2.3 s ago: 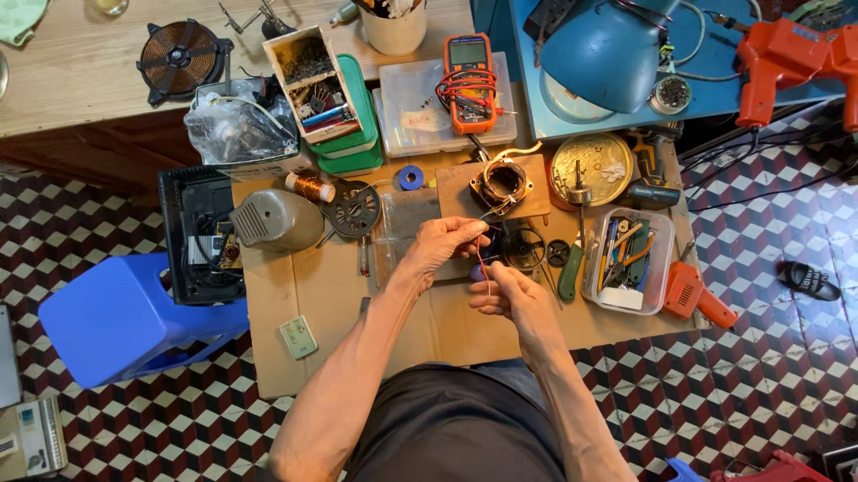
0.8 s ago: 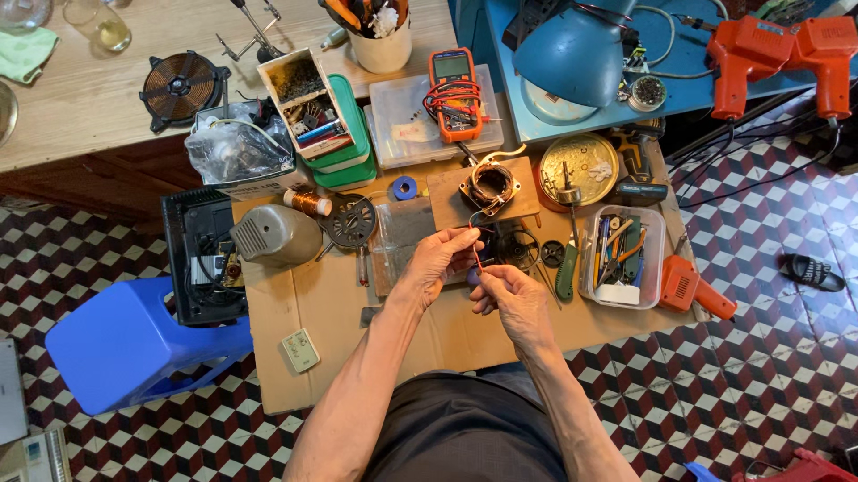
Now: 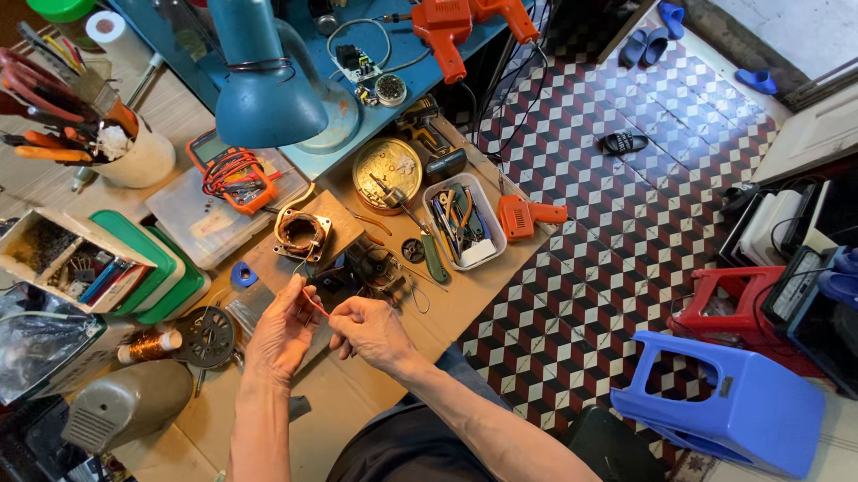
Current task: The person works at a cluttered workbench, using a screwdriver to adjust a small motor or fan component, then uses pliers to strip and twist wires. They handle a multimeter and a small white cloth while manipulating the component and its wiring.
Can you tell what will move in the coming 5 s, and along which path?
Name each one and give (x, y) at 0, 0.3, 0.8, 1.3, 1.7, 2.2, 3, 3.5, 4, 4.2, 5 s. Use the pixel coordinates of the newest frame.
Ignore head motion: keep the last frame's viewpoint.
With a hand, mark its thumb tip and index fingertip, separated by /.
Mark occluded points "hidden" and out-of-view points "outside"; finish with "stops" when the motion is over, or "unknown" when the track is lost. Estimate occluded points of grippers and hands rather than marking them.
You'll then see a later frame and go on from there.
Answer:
left hand: (294, 280)/(299, 284) (287, 283)/(297, 282) (316, 307)/(329, 307) (307, 309)/(314, 304) (312, 317)/(321, 318) (310, 318)/(317, 324) (320, 304)/(333, 311) (318, 302)/(331, 303) (310, 305)/(329, 304) (322, 304)/(329, 302) (309, 300)/(322, 299)
right hand: (332, 319)/(331, 324) (331, 324)/(330, 331) (329, 326)/(331, 332) (329, 331)/(331, 341) (335, 327)/(335, 333) (333, 329)/(334, 331) (346, 317)/(342, 324) (354, 317)/(348, 320) stops

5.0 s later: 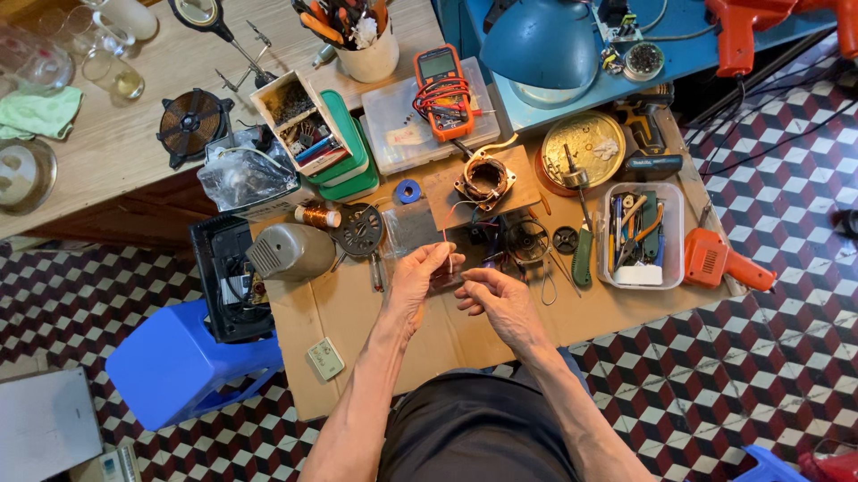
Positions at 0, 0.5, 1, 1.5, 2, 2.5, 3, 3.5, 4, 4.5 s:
motor stator with copper windings: (485, 181) (485, 181) (485, 181) (485, 181) (486, 173) (465, 195) (462, 205) (474, 192) stops
thin red wire: (446, 249) (445, 221) stops
thin metal rod: (460, 277) (554, 255) (559, 248) (555, 253) (554, 245) (561, 247) (558, 249) (559, 259) (561, 256) hidden
left hand: (443, 245)/(452, 248) (497, 257)/(479, 241) (481, 237)/(465, 229) (485, 221)/(463, 212) (507, 192)/(466, 146) (493, 214)/(449, 172) (494, 216)/(450, 176) (491, 205)/(463, 152) (411, 275)/(412, 270) (519, 296)/(514, 297)
right hand: (472, 283)/(462, 277) (566, 266)/(554, 265) (571, 264)/(559, 267) (569, 252)/(556, 254) (569, 245)/(557, 247) (574, 243)/(561, 246) (570, 246)/(559, 249) (582, 261)/(571, 264) (576, 265)/(572, 290) (555, 244)/(562, 243)

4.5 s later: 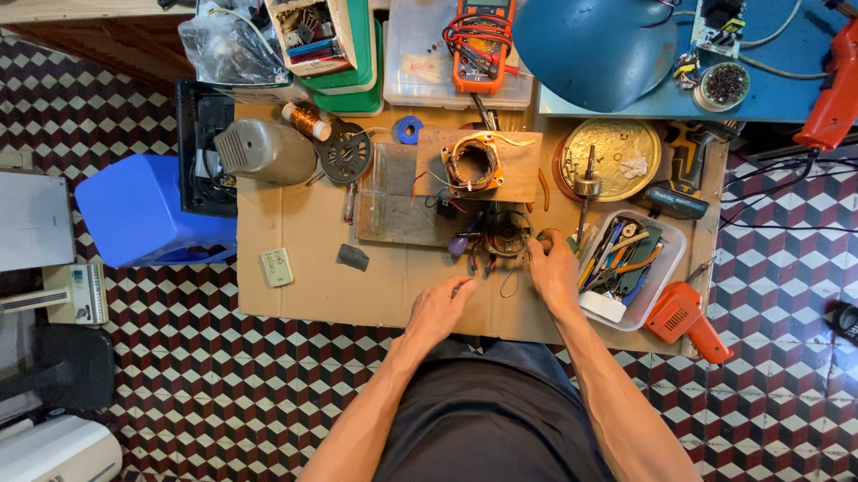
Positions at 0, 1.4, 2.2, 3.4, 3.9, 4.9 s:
motor stator with copper windings: (472, 163) (283, 223) (373, 83) (408, 26) (391, 5) (370, 9)
round metal motor end cover: (507, 234) (492, 172) (485, 167) (490, 153) (483, 146) (459, 121)
left hand: (470, 284)/(467, 280) (299, 230)/(247, 209) (396, 103)/(347, 43) (413, 71)/outside (411, 43)/outside (396, 59)/outside
right hand: (532, 242)/(541, 241) (517, 171)/(514, 176) (509, 166)/(510, 171) (514, 147)/(515, 152) (503, 138)/(522, 136) (483, 125)/(507, 94)

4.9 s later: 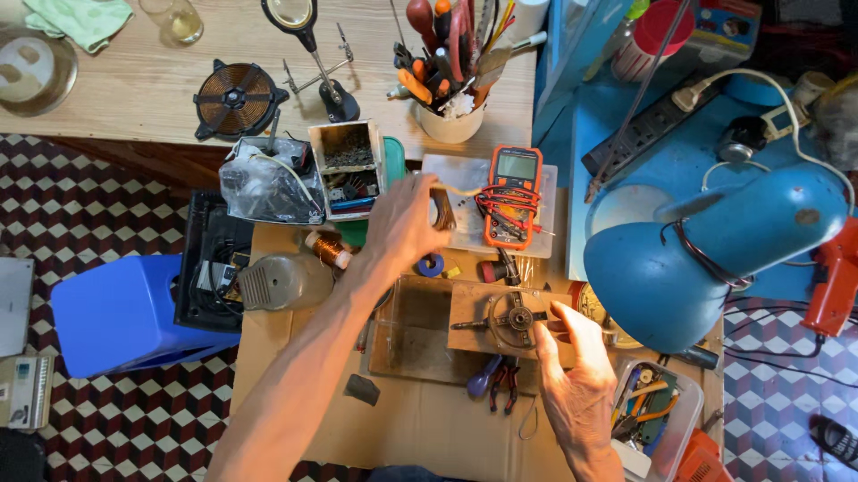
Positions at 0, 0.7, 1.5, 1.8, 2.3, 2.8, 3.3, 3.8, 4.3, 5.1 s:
motor stator with copper windings: (440, 210) (412, 325) (406, 328) stops
orange multimeter with leads: (512, 197) (518, 185) (545, 206) (501, 212) (439, 388) (443, 392) stops
left hand: (447, 234)/(430, 176) (436, 339)/(411, 300) (453, 227)/(464, 217) (461, 214)/(464, 210) (445, 210)/(446, 210) (434, 225)/(444, 219) (399, 267)/(408, 269) (446, 289)/(440, 300) (434, 288)/(444, 287) (452, 293)/(457, 289)
right hand: (542, 329)/(562, 303) (483, 216)/(550, 172) (513, 245)/(571, 189) (472, 266)/(536, 209) (443, 443)/(465, 367) (462, 428)/(455, 369) (503, 364)/(502, 350) (522, 263)/(520, 258) (520, 272)/(517, 266) (524, 275)/(520, 271)

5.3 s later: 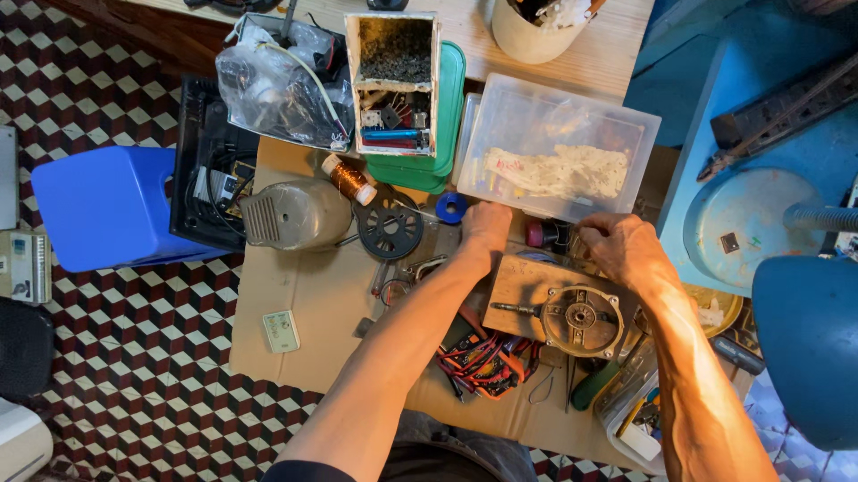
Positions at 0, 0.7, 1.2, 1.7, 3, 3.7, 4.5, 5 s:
clear plastic lidded parts box: (559, 151) (559, 151) (559, 151) (558, 145) (565, 118) (580, 113) (547, 129) (555, 132)
left hand: (498, 218)/(500, 218) (492, 205)/(488, 214) (485, 216)/(481, 216) (430, 223)/(437, 228) (488, 118)/(492, 119) (475, 102)/(489, 101) (488, 166)/(478, 178) (496, 164)/(494, 167)
right hand: (588, 231)/(581, 223) (584, 233)/(581, 227) (595, 201)/(581, 202) (566, 179)/(560, 189) (633, 113)/(616, 116) (632, 122)/(609, 122) (568, 175)/(570, 166) (547, 178)/(559, 166)

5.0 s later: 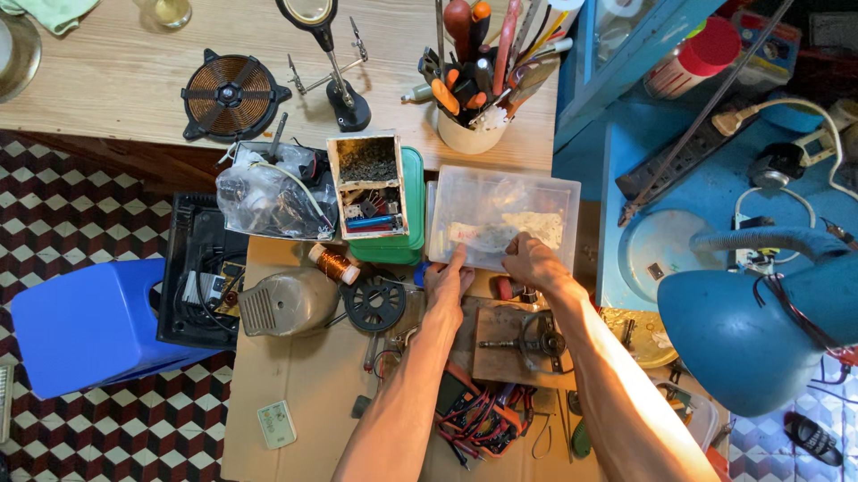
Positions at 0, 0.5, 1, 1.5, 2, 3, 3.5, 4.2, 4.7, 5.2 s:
orange multimeter with leads: (483, 408) (483, 408) (483, 408) (483, 408) (461, 433) (427, 387) (499, 219) (502, 207) (498, 215) (498, 215)
round metal motor end cover: (544, 341) (544, 341) (551, 341) (551, 358) (524, 363) (541, 333) (541, 333) (541, 333) (515, 316) (511, 323)
left hand: (462, 249)/(461, 252) (443, 277)/(415, 266) (557, 378)/(542, 290) (556, 398)/(555, 324) (539, 423)/(528, 336) (374, 429)/(412, 390) (462, 217)/(466, 197) (469, 236)/(452, 202) (550, 381)/(534, 304) (569, 389)/(536, 309)
right hand: (506, 255)/(513, 244) (545, 283)/(545, 273) outside/(624, 481) outside/(605, 465) outside/(500, 435) outside/(432, 409) (472, 214)/(509, 202) (519, 446)/(529, 411) (645, 446)/(642, 433) (605, 408)/(596, 411)

